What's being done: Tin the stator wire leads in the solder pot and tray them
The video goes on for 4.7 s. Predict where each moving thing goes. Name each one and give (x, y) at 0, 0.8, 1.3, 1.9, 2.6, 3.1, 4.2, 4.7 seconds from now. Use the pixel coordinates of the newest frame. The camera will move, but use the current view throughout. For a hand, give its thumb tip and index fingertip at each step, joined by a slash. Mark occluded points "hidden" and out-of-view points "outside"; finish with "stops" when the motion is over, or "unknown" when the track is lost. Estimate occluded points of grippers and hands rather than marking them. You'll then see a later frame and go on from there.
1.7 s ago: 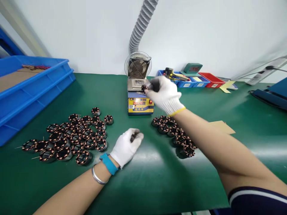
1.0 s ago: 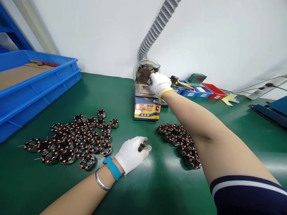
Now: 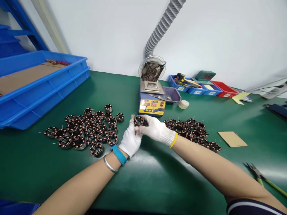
copper-wound black stator: (139, 121) (160, 78) (158, 81) (159, 79) (164, 128) (164, 131) stops
copper-wound black stator: (120, 117) (123, 116) (129, 118) (137, 120) (140, 131) (143, 134) (151, 131) (151, 130)
left hand: (141, 127)/(134, 115) (141, 130)/(134, 117) (145, 131)/(141, 119) (142, 130)/(136, 117) (141, 133)/(139, 126) (147, 137)/(147, 125) (138, 123)/(136, 130) (155, 141)/(150, 135)
right hand: (134, 125)/(138, 120) (156, 80)/(159, 77) (156, 83)/(157, 80) (156, 80)/(159, 78) (164, 127)/(163, 121) (146, 135)/(143, 126) (149, 132)/(150, 125) (153, 132)/(150, 124)

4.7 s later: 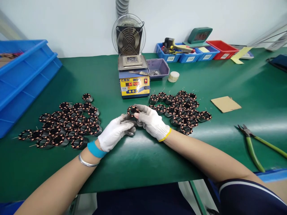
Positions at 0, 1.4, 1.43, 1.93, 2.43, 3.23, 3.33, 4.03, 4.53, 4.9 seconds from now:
copper-wound black stator: (133, 112) (131, 112) (131, 112) (135, 107) (139, 45) (135, 44) (135, 41) (115, 107) (135, 50) (137, 48)
left hand: (137, 123)/(134, 118) (113, 111)/(112, 117) (108, 108)/(108, 115) (128, 122)/(126, 127) (137, 119)/(136, 120) (138, 121)/(137, 115) (139, 121)/(136, 111) (124, 111)/(111, 101) (136, 114)/(124, 101) (138, 116)/(130, 105)
right hand: (133, 114)/(133, 107) (130, 115)/(133, 107) (130, 115)/(133, 107) (134, 111)/(138, 102) (136, 50)/(140, 43) (135, 53)/(136, 46) (134, 49)/(136, 42) (113, 107)/(116, 103) (134, 53)/(137, 45) (136, 53)/(137, 47)

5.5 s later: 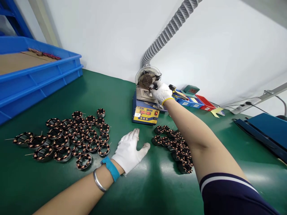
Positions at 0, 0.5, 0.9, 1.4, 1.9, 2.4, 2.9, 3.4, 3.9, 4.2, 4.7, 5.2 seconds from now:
copper-wound black stator: (153, 87) (156, 86) (148, 132) (157, 134) stops
copper-wound black stator: (104, 149) (104, 149) (104, 149) (120, 147) (133, 145) (139, 148) (146, 145) (147, 143) (147, 144) (143, 145) (148, 141) (156, 83)
left hand: (146, 143)/(138, 129) (146, 143)/(138, 129) (147, 140)/(139, 126) (121, 151)/(104, 146) (133, 146)/(131, 145) (140, 151)/(139, 134) (133, 152)/(129, 156) (138, 154)/(131, 160) (143, 149)/(139, 151) (137, 139)/(133, 143) (132, 137)/(130, 141) (145, 149)/(139, 145)
right hand: (151, 89)/(153, 85) (153, 88)/(155, 83) (148, 131)/(145, 130) (143, 147)/(141, 137) (140, 149)/(141, 134) (140, 152)/(140, 137) (145, 148)/(145, 135) (148, 142)/(144, 132) (145, 145)/(143, 133) (142, 148)/(143, 134) (146, 145)/(147, 131) (153, 87)/(153, 82)

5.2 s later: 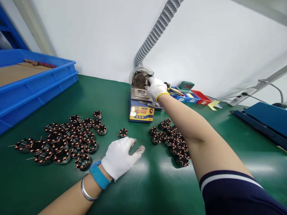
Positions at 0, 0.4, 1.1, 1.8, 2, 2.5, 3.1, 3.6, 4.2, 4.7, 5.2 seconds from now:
copper-wound black stator: (148, 82) (144, 85) (124, 114) (139, 100) (148, 88) (148, 90) (149, 88) (147, 136) (154, 134) hidden hidden
copper-wound black stator: (123, 133) (123, 133) (123, 133) (123, 133) (125, 133) (125, 133) (125, 134) (125, 135) (127, 142) (134, 145) (141, 142)
left hand: (141, 146)/(136, 143) (143, 146)/(136, 133) (131, 133)/(121, 119) (131, 134)/(119, 118) (130, 137)/(123, 122) (130, 137)/(123, 123) (128, 134)/(126, 130) (127, 136)/(124, 129) (133, 151)/(130, 131) (135, 148)/(137, 135) (130, 142)/(127, 148)
right hand: (146, 86)/(147, 82) (143, 89)/(142, 86) (126, 112)/(127, 102) (138, 103)/(138, 97) (147, 90)/(149, 87) (145, 91)/(148, 89) (147, 89)/(149, 87) (148, 133)/(144, 132) (134, 165)/(134, 142) (135, 147)/(136, 137) (142, 145)/(144, 134)

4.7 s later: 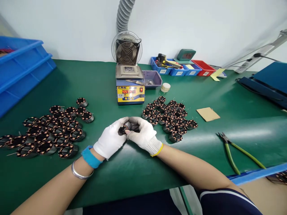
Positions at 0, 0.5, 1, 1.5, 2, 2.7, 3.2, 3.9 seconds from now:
copper-wound black stator: (124, 128) (129, 124) (130, 124) (137, 89) (129, 58) (122, 67) (112, 114) (135, 61)
left hand: (125, 130)/(127, 118) (113, 126)/(113, 132) (107, 121)/(107, 129) (126, 126)/(125, 127) (130, 126)/(129, 120) (127, 119)/(123, 110) (114, 119)/(112, 106) (114, 116)/(106, 109)
right hand: (125, 130)/(126, 120) (130, 127)/(133, 116) (130, 126)/(133, 116) (137, 91)/(138, 85) (129, 66)/(131, 57) (121, 66)/(125, 62) (110, 107)/(119, 117) (132, 63)/(134, 61)

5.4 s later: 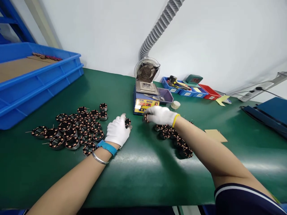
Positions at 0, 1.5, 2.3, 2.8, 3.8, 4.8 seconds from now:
copper-wound black stator: (147, 118) (156, 125) (156, 125) hidden hidden hidden
copper-wound black stator: (128, 123) (141, 138) (145, 135) (147, 133) (149, 77) (135, 120)
left hand: (128, 125)/(124, 114) (141, 143)/(137, 147) (135, 127)/(134, 131) (147, 137)/(139, 140) (148, 144)/(146, 132) (135, 127)/(130, 113)
right hand: (148, 116)/(143, 116) (143, 141)/(143, 129) (145, 139)/(146, 127) (148, 138)/(149, 125) (144, 83)/(148, 78) (135, 116)/(139, 124)

